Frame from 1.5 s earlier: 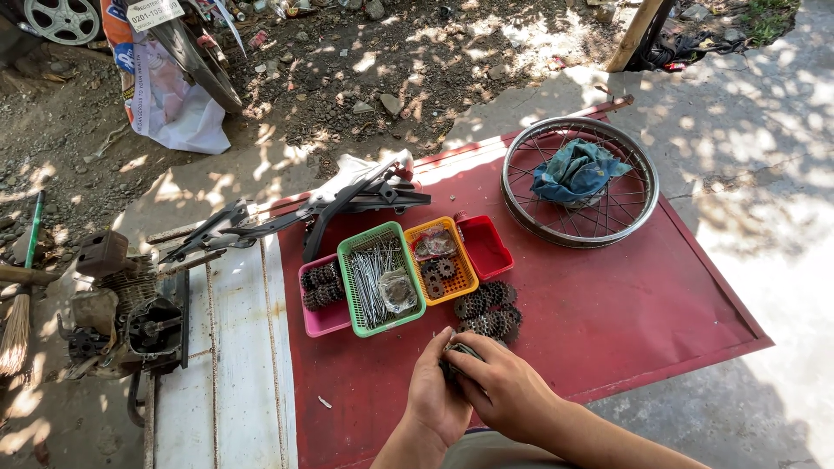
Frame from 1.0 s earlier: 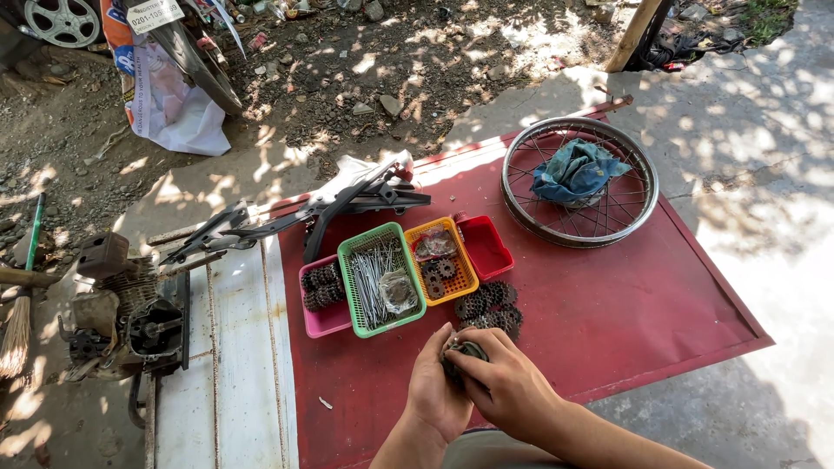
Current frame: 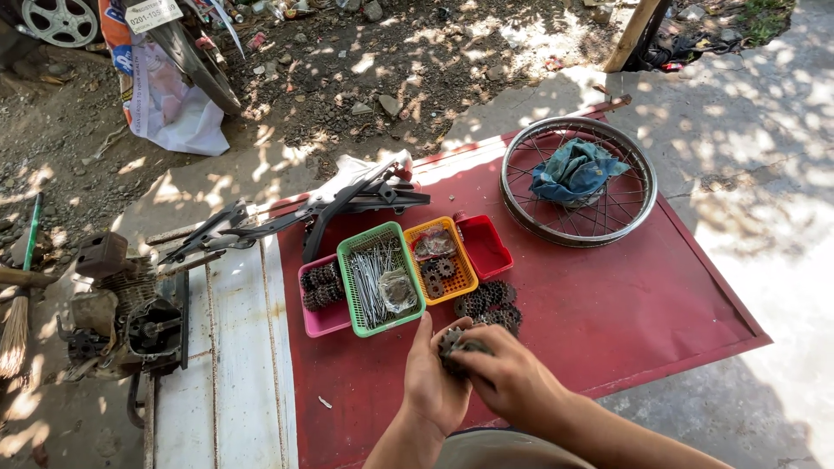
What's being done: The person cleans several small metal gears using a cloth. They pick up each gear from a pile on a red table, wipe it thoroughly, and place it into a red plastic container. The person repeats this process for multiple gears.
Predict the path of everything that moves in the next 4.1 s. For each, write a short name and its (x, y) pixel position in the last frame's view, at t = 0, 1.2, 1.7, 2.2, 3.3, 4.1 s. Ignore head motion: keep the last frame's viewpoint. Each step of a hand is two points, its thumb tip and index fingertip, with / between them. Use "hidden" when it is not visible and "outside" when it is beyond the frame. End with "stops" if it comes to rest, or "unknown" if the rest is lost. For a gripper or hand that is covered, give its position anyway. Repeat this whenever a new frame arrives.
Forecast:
small metal gear: (452, 350) (457, 349) (471, 354) (471, 348) (471, 348) (479, 350)
gray-green cleaning cloth: (469, 350) (459, 357) (487, 354) (493, 339) (471, 365) (501, 357)
left hand: (420, 319)/(468, 324) (429, 319)/(472, 314) (428, 317)/(487, 322) (429, 311)/(479, 321) (437, 310)/(483, 321) (461, 322)/(478, 316)
right hand: (468, 376)/(451, 357) (462, 380)/(440, 355) (492, 362)/(473, 351) (499, 355)/(483, 342) (485, 387)/(467, 377) (513, 379)/(497, 365)

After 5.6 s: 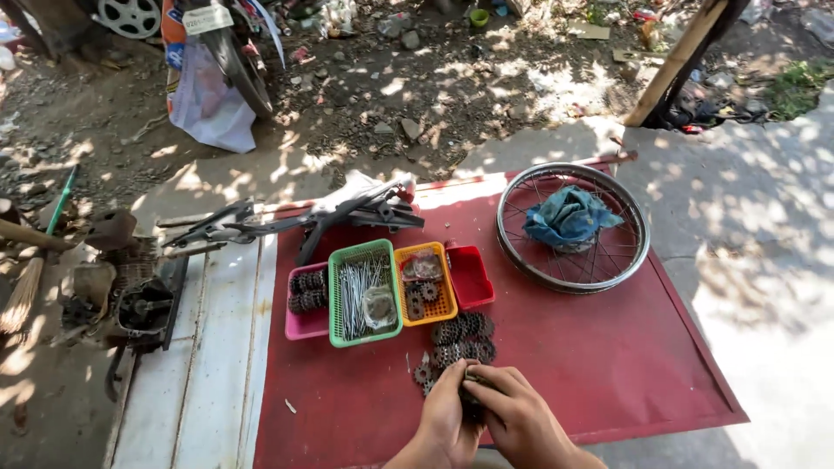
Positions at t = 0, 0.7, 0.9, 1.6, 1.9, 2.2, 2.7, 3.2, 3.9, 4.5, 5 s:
small metal gear: (469, 388) (437, 387) (427, 387) (426, 394) (437, 388) (423, 381) (421, 371) (419, 376) hidden hidden (438, 403)
gray-green cleaning cloth: (476, 391) (439, 398) (433, 392) (431, 401) (443, 378) (435, 384) (451, 369) (440, 376) (451, 402) (450, 415) (453, 408)
left hand: (457, 366)/(475, 366) (425, 351)/(460, 367) (412, 354)/(447, 359) (410, 355)/(438, 357) (425, 357)/(454, 356) (403, 351)/(438, 352) (392, 341)/(434, 337) (391, 356)/(449, 359) (417, 375)/(437, 356) (425, 384)/(446, 369) (428, 386)/(447, 371)
right hand: (484, 411)/(464, 384) (446, 411)/(433, 373) (449, 413)/(431, 376) (425, 429)/(410, 391) (454, 397)/(433, 370) (441, 403)/(426, 382) (454, 382)/(443, 356) (446, 392)/(433, 363) (453, 414)/(436, 398) (455, 427)/(431, 410) (454, 423)/(446, 418)

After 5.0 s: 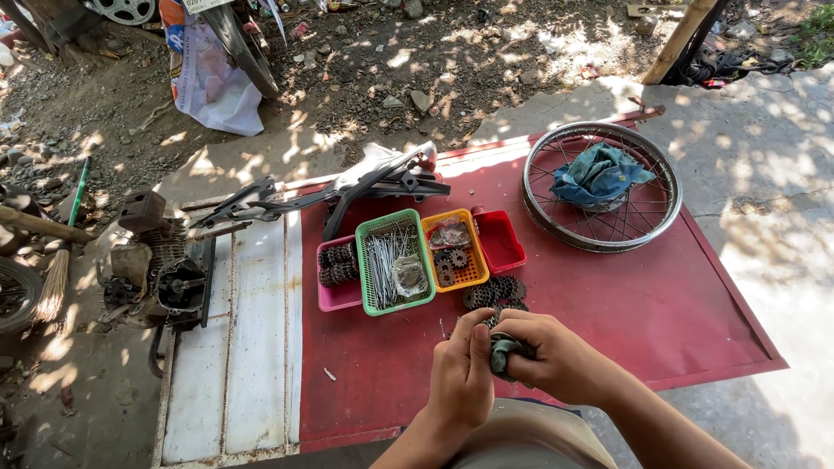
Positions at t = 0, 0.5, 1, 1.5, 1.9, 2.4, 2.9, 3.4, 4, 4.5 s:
small metal gear: (490, 347) (478, 340) (468, 335) (459, 330) (472, 341) (481, 345) (490, 350) (468, 349) (463, 354) (453, 346)
gray-green cleaning cloth: (506, 350) (506, 344) (469, 323) (470, 353) (488, 329) (486, 348) (526, 299) (481, 347) (474, 351) (463, 339)
left hand: (481, 329)/(495, 316) (486, 331)/(490, 306) (450, 301)/(486, 303) (433, 310)/(458, 300) (465, 324)/(479, 309) (479, 328)/(490, 330) (483, 329)/(495, 320) (454, 323)/(479, 327) (451, 318)/(475, 326) (437, 319)/(464, 323)
right hand: (508, 365)/(500, 360) (499, 353)/(482, 333) (469, 349)/(464, 305) (471, 360)/(450, 339) (482, 341)/(484, 309) (474, 335)/(476, 327) (505, 290)/(514, 299) (484, 360)/(471, 333) (476, 369)/(460, 335) (468, 356)/(456, 325)

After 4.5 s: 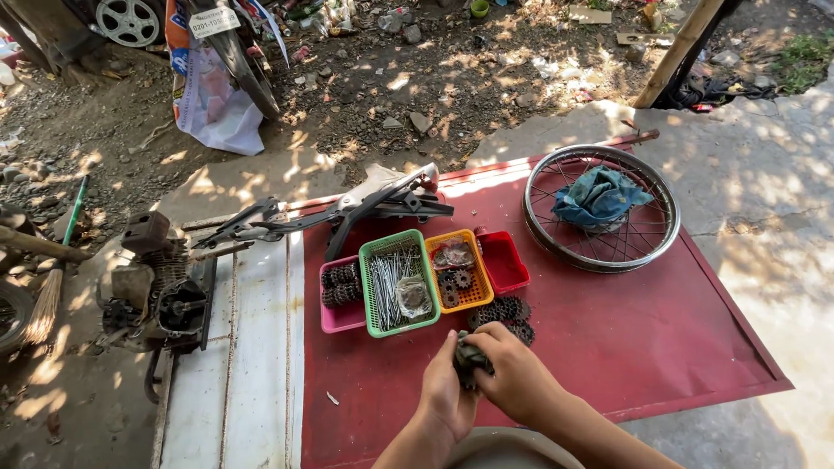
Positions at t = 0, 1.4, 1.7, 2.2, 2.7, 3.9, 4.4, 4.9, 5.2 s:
small metal gear: (464, 363) (494, 338) (502, 349) (506, 354) (509, 360) (494, 381) (486, 371) (488, 352) (506, 366)
gray-green cleaning cloth: (474, 357) (502, 367) (520, 342) (533, 376) (537, 360) (516, 368) (494, 367) (507, 375) (515, 345)
left hand: (447, 336)/(474, 340) (466, 319)/(496, 311) (476, 325)/(517, 314) (508, 359)/(515, 332) (499, 346)/(514, 333) (474, 355)/(495, 349) (470, 345)/(498, 341) (460, 326)/(492, 323) (481, 333)/(509, 331)
right hand: (480, 374)/(467, 342) (505, 386)/(487, 360) (531, 364)/(513, 333) (527, 387)/(513, 370) (542, 368)/(513, 335) (518, 384)/(500, 353) (503, 371)/(483, 352) (494, 385)/(478, 360) (519, 365)/(495, 343)

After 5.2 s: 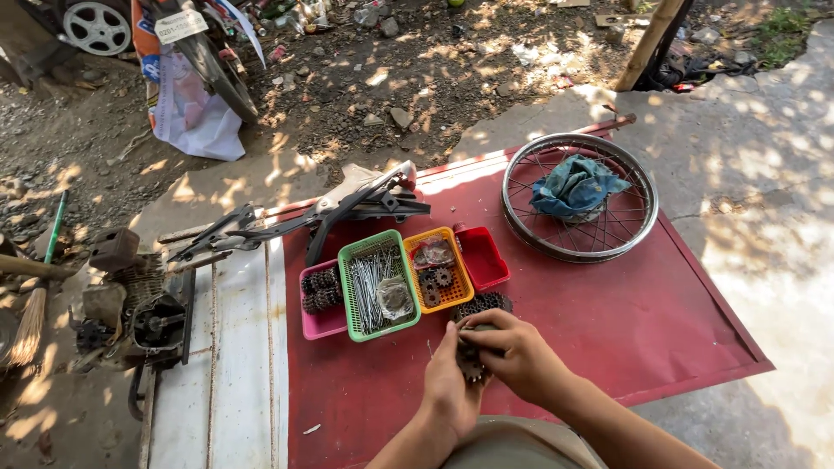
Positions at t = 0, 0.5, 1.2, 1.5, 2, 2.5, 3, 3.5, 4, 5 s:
small metal gear: (472, 360) (449, 315) (478, 349) (478, 343) (477, 340) (482, 341) (488, 349) hidden hidden (478, 349)
gray-green cleaning cloth: (480, 339) (462, 348) (500, 356) (507, 340) (507, 337) (510, 327) (521, 353) (517, 361) (511, 358) (507, 357)
left hand: (448, 328)/(476, 324) (415, 290)/(457, 279) (461, 348)/(484, 309) (451, 349)/(481, 291) (470, 358)/(474, 282) (509, 352)/(492, 309) (484, 367)/(492, 337) (482, 366)/(488, 339) (480, 360)/(487, 338) (478, 348)/(481, 343)
right hand: (484, 359)/(459, 338) (460, 372)/(441, 349) (485, 361)/(471, 345) (496, 334)/(487, 324) (503, 327)/(495, 316) (506, 323)/(495, 314) (519, 348)/(502, 337) (513, 354)/(496, 344) (503, 350)/(493, 339) (495, 344)/(483, 333)

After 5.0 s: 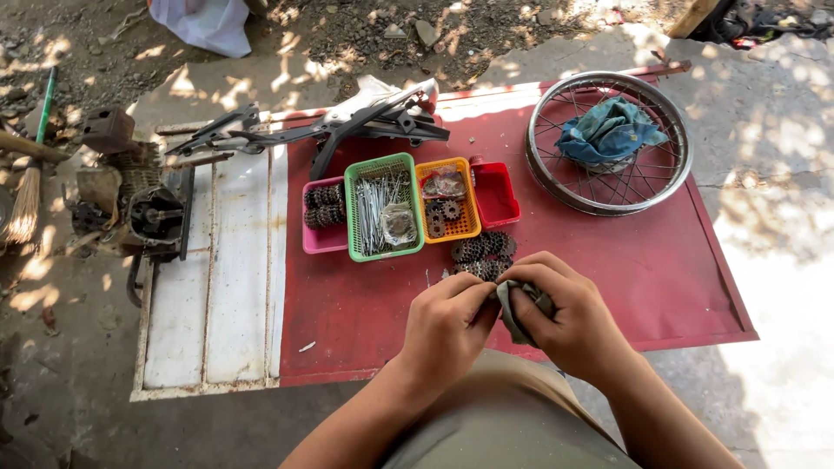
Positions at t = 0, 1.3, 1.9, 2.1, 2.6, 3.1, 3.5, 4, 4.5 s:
small metal gear: (494, 298) (499, 301) (503, 297) (494, 298) (511, 287) (482, 211) (478, 174) (464, 161) (469, 159)
gray-green cleaning cloth: (524, 310) (528, 312) (527, 301) (538, 271) (536, 252) (510, 243) (485, 186) (471, 176) (487, 177)
left hand: (495, 297)/(500, 292) (495, 309)/(505, 288) (496, 302)/(505, 293) (496, 293)/(507, 283) (491, 279)/(510, 288) (467, 202)/(481, 220) (463, 174)/(461, 172) (456, 170)/(458, 159) (454, 201)/(456, 200)
right hand: (513, 295)/(502, 282) (524, 295)/(512, 289) (512, 287)/(505, 277) (566, 248)/(564, 221) (544, 250)/(527, 224) (512, 236)/(502, 230) (476, 183)/(477, 183) (466, 176)/(465, 167) (479, 170)/(484, 166)

